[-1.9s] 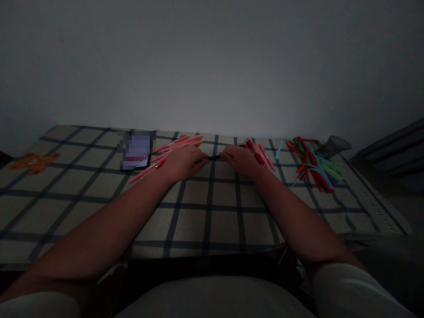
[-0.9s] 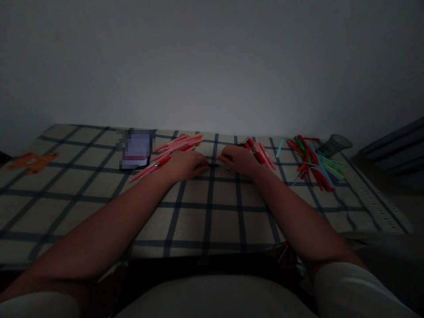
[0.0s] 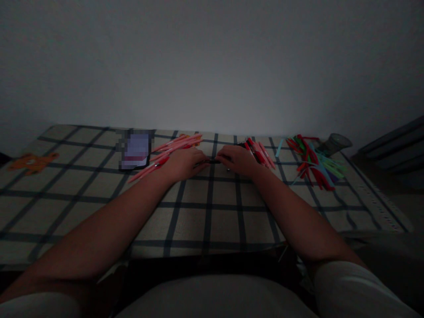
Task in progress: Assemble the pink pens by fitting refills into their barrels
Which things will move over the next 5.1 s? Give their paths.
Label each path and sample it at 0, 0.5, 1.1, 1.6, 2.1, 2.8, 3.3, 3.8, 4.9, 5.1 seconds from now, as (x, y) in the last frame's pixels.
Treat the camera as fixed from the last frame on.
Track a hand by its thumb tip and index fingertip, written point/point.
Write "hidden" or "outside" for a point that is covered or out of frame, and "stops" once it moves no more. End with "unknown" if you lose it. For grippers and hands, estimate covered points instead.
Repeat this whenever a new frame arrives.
right hand: (216, 158)/(217, 161) (214, 159)/(217, 161) (211, 163)/(216, 165) stops

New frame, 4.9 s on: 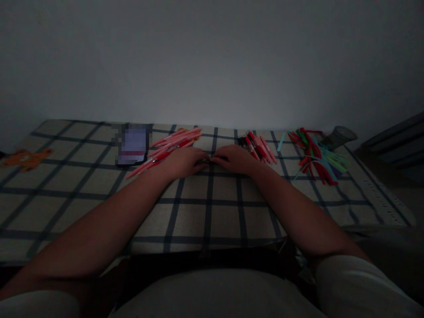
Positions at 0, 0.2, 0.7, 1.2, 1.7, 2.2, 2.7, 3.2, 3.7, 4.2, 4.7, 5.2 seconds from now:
left hand: (206, 164)/(207, 162) (207, 164)/(207, 162) (206, 164)/(207, 162) (206, 164)/(207, 163) (206, 159)/(206, 158) (204, 158)/(205, 156) stops
right hand: (211, 160)/(215, 163) (211, 160)/(215, 163) (211, 159)/(215, 163) (218, 147)/(222, 154) (214, 153)/(218, 156) (214, 158)/(216, 157) stops

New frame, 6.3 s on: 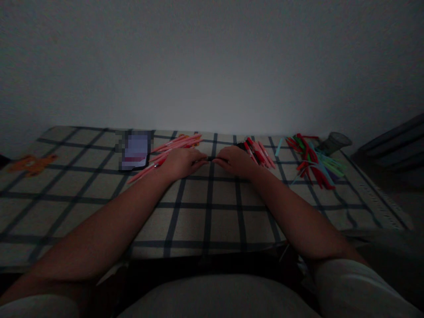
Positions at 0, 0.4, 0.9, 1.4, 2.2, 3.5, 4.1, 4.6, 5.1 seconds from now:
left hand: (206, 161)/(204, 162) (206, 163)/(205, 163) (206, 165)/(204, 166) (207, 169)/(207, 167) (207, 169)/(205, 170) (207, 169)/(204, 170) (208, 170)/(207, 167) (209, 167)/(208, 166) (207, 166)/(208, 164)

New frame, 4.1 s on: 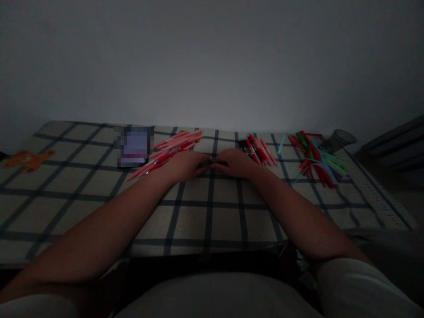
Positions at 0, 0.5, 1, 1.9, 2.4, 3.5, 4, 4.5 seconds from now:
right hand: (210, 167)/(217, 168) (211, 165)/(217, 167) (210, 164)/(218, 164) (214, 161)/(215, 160) (213, 162)/(216, 162) (212, 166)/(213, 165) stops

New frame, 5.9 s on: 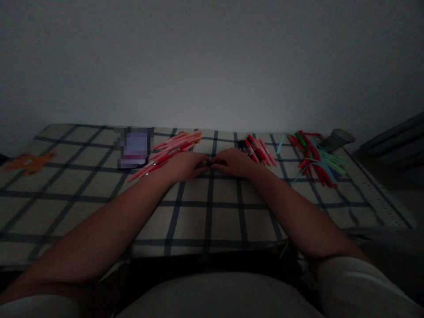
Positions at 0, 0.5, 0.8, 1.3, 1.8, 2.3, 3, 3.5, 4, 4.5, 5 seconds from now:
black pen: (209, 163) (209, 163) (209, 163) (209, 162) (209, 159) (209, 157) (208, 157) (208, 154) (207, 155) (205, 154) (205, 150)
left hand: (209, 168)/(209, 164) (208, 168)/(208, 164) (208, 168)/(208, 164) (208, 168)/(208, 165) (207, 162)/(205, 160) (208, 161)/(204, 159) (206, 158)/(206, 156) (206, 157)/(206, 156) (203, 157)/(206, 154) (202, 156)/(204, 152) (202, 153)/(203, 150)
right hand: (212, 167)/(213, 166) (212, 166)/(214, 166) (211, 167)/(214, 167) (213, 166)/(214, 164) (213, 159)/(216, 161) (213, 159)/(214, 159) (213, 159)/(214, 158) (212, 157)/(215, 158) (213, 158)/(218, 160) (215, 156)/(216, 158) (219, 150)/(214, 147)

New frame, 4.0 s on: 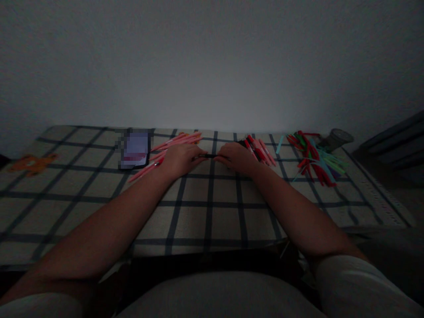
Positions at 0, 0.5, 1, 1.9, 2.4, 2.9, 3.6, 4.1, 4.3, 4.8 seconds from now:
black pen: (207, 155) (205, 155) (205, 150) (202, 148) (199, 145) (197, 143) (198, 144) (199, 146) (200, 147) (202, 148)
left hand: (203, 158)/(206, 154) (202, 156)/(204, 152) (202, 153)/(203, 150) (200, 151)/(206, 146) (197, 149)/(202, 144) (195, 147)/(200, 142) (194, 148)/(200, 142) (197, 149)/(203, 145) stops
right hand: (213, 158)/(217, 160) (215, 156)/(216, 159) (219, 151)/(214, 147) (219, 148)/(219, 149) (224, 142)/(223, 145) (225, 143)/(223, 145) (229, 151)/(227, 152) (229, 151)/(228, 152) (227, 150)/(225, 151) (223, 151)/(222, 153)

